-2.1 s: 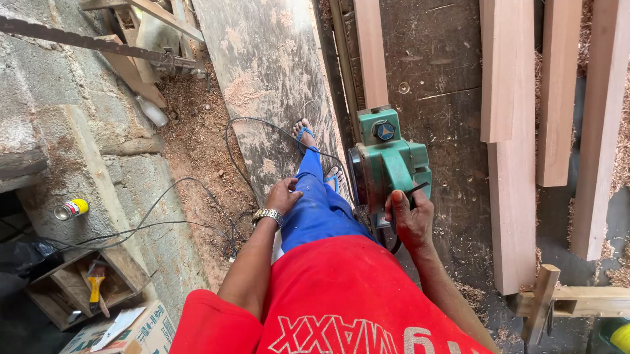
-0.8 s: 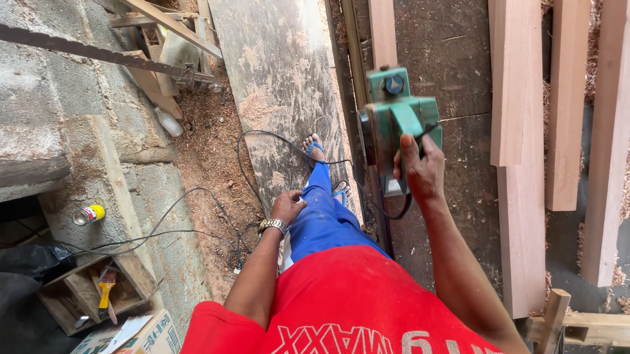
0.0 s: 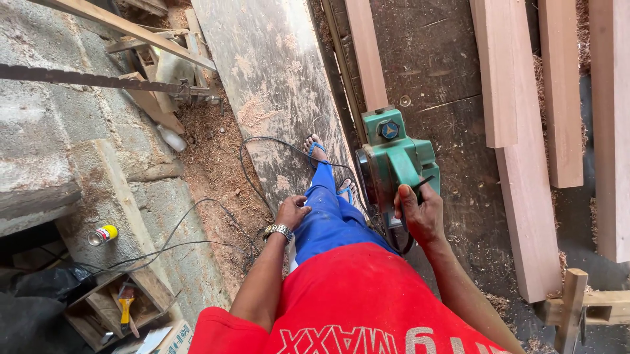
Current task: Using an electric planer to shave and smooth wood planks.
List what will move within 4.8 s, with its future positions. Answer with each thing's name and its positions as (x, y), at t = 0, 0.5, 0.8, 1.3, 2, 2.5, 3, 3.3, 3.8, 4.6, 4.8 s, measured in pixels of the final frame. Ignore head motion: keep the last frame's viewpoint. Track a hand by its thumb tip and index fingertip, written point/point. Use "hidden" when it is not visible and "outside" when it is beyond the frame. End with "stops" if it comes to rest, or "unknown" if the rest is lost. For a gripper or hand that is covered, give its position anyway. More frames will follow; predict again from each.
green electric planer: (397, 163) (387, 115) (384, 71) (421, 150) (404, 172) (395, 136) (394, 69) (421, 123) (405, 184) (396, 121) (391, 86)
right hand: (403, 187)/(398, 187) (391, 128)/(389, 137) (391, 69)/(386, 83) (437, 176)/(430, 184) (409, 196)/(405, 197) (400, 151)/(395, 157) (404, 61)/(399, 80) (436, 135)/(428, 148) (411, 210)/(406, 210) (399, 132)/(400, 146) (392, 83)/(389, 100)

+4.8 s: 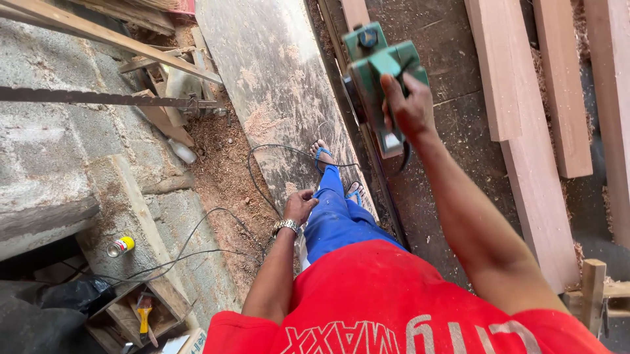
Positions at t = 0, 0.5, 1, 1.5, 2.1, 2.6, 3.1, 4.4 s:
green electric planer: (384, 81) (465, 146) (461, 192) (459, 198) (454, 205) (454, 209) (459, 213) (466, 168)
narrow planed wood plank: (355, 14) (355, 14) (375, 37) outside outside outside outside outside
left hand: (317, 202)/(311, 194) (370, 169)/(356, 134) (382, 141)/(365, 102) (453, 18)/outside (466, 4)/outside (455, 17)/outside (436, 19)/outside (464, 186)/(480, 172)
right hand: (384, 77)/(384, 94) (482, 155)/(468, 162) (468, 199)/(457, 207) (465, 197)/(456, 212) (460, 208)/(453, 204) (459, 212)/(451, 212) (464, 212)/(455, 220) (465, 183)/(467, 179)

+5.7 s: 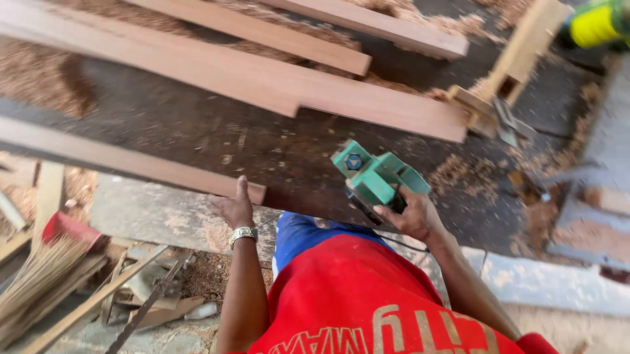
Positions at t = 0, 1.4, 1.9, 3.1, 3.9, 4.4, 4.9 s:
green electric planer: (379, 182) (425, 220) stops
narrow planed wood plank: (133, 163) (161, 211) (161, 204) outside stops
long narrow wood plank: (157, 57) (157, 57) (201, 94) (91, 116) (77, 131) (108, 145) (90, 143)
left hand: (247, 176)/(206, 194) (274, 204)/(273, 204) (266, 198)/(280, 203) (92, 231)/(98, 198) (79, 260)/(74, 206) (110, 227)/(110, 190) (63, 236)/(59, 178)
right hand: (378, 206)/(387, 187) (363, 163)/(372, 128) (319, 147)/(326, 126) (341, 226)/(330, 216) (338, 222)/(330, 206) (341, 216)/(334, 202) (343, 215)/(336, 200)

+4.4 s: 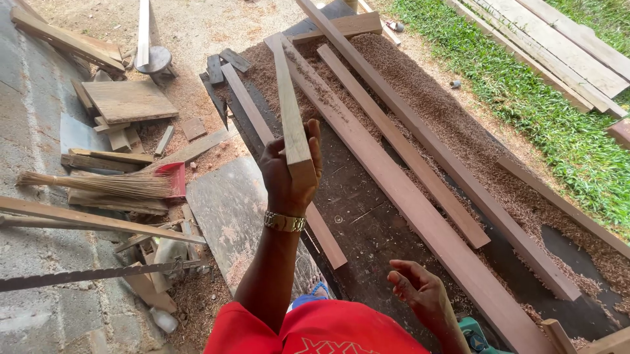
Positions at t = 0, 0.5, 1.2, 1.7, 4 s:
narrow planed wood plank: (258, 123) (258, 123) (258, 123) (258, 123) (368, 115)
long narrow wood plank: (291, 113) (286, 105) (289, 115) (286, 168) (370, 142)
left hand: (282, 136)/(303, 120) (275, 115)/(299, 93) (262, 121)/(318, 113) (292, 229)/(314, 217) (379, 135)/(364, 146)
right hand: (393, 274)/(392, 264) (395, 275)/(394, 264) (393, 273)/(392, 262) (364, 265)/(363, 255) unknown

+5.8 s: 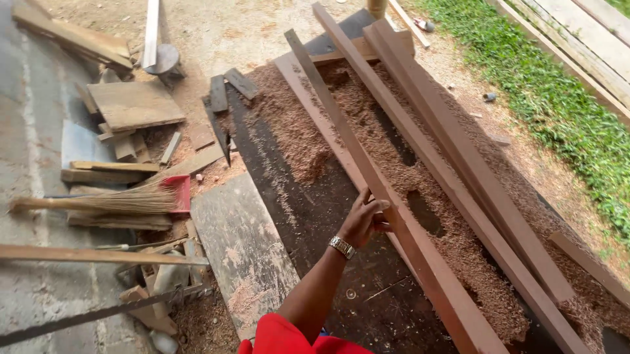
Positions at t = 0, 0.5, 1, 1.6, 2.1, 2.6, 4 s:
shorter narrow wood plank: (389, 202) (335, 231) (299, 265) (254, 336) (254, 350) (255, 348) (259, 310)
left hand: (384, 201)/(382, 185) (330, 231)/(335, 234) (332, 340)/(336, 318) outside/(275, 310) outside/(273, 326) outside/(278, 327) (248, 334)/(295, 298)

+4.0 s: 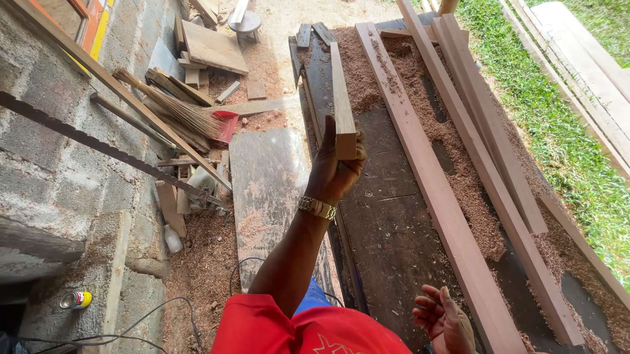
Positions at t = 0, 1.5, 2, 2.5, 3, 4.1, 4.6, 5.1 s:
long narrow wood plank: (480, 120) (480, 120) (480, 120) (480, 120) (480, 120) (492, 119) (418, 134) (365, 149)
shorter narrow wood plank: (343, 100) (351, 86) (349, 129) (372, 163) (426, 141) (455, 126) stops
left hand: (325, 120)/(357, 123) (317, 99)/(353, 96) (349, 164)/(350, 166) (383, 243)/(382, 243) (423, 153)/(421, 157) (464, 158)/(467, 160) (407, 156)/(418, 166) (356, 165)/(377, 173)
right hand: (448, 291)/(427, 288) (447, 288)/(425, 285) (431, 292)/(412, 289) (375, 286)/(402, 273) (425, 299)/(445, 289) (486, 243)/(517, 235) (405, 281)/(428, 265) (374, 265)/(388, 249)

